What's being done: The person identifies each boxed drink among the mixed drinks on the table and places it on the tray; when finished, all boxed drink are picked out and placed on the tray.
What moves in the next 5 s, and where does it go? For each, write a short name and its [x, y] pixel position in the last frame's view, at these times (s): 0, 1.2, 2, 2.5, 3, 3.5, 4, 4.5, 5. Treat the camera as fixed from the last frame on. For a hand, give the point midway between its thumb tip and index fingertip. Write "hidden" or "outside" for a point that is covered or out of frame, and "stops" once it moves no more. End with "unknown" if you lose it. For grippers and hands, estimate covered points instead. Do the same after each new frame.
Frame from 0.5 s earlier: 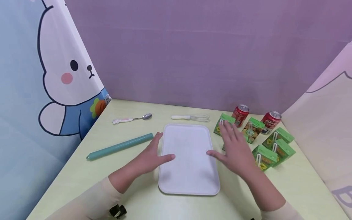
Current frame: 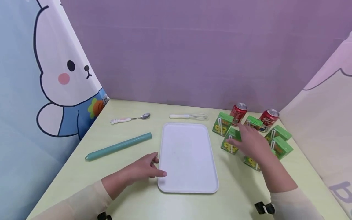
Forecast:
green juice box: [232, 141] [207, 129] [176, 125] stops
green juice box: [223, 123] [223, 123] [223, 123] [223, 123] [223, 123] [217, 124] [218, 124] [208, 120] [197, 127]
right hand: [230, 131] [207, 124] [173, 122] [170, 121] [196, 109] [218, 115] [220, 117] [209, 118] [196, 124]

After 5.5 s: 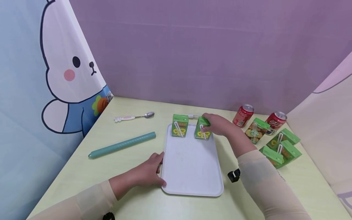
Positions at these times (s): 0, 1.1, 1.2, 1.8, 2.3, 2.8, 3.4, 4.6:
green juice box: [273, 156] [273, 156] [273, 156] [264, 161] [258, 159] [230, 149] [198, 145] [179, 141]
right hand: [200, 125] [247, 133] [251, 137] [262, 155] [256, 153] [227, 145] [194, 141] [173, 138]

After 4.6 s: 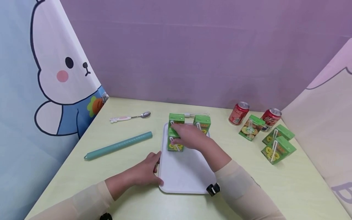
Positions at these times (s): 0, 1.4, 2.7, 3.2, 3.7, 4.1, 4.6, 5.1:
green and brown juice box: [252, 128] [250, 129] [244, 130] [229, 131] [209, 138] [200, 141] stops
right hand: [170, 137] [245, 113] [243, 125] [227, 127] [207, 133] [197, 137] [196, 137] [201, 134]

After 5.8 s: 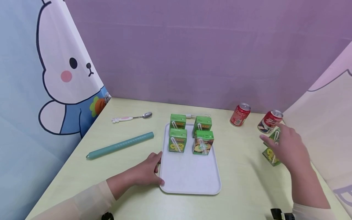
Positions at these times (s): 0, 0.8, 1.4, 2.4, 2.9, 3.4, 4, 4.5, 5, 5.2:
green juice box: [271, 156] [275, 152] [272, 152] [247, 144] [216, 153] [189, 159] [176, 162] stops
right hand: [268, 131] [279, 148] [276, 144] [247, 140] [215, 151] [187, 160] [173, 160] [173, 159] [194, 140] [215, 130]

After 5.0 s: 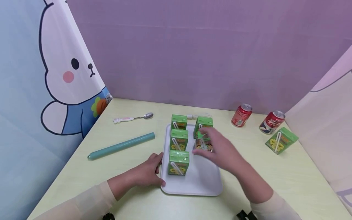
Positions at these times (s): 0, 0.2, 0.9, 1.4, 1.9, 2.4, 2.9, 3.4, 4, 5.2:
green juice box: [282, 141] [282, 141] [282, 141] [282, 141] [280, 140] [280, 141] [278, 142] [269, 138] [248, 141] hidden
right hand: [195, 141] [216, 130] [281, 119] [287, 129] [285, 135] [286, 136] [283, 137] [269, 132] [244, 138] unknown

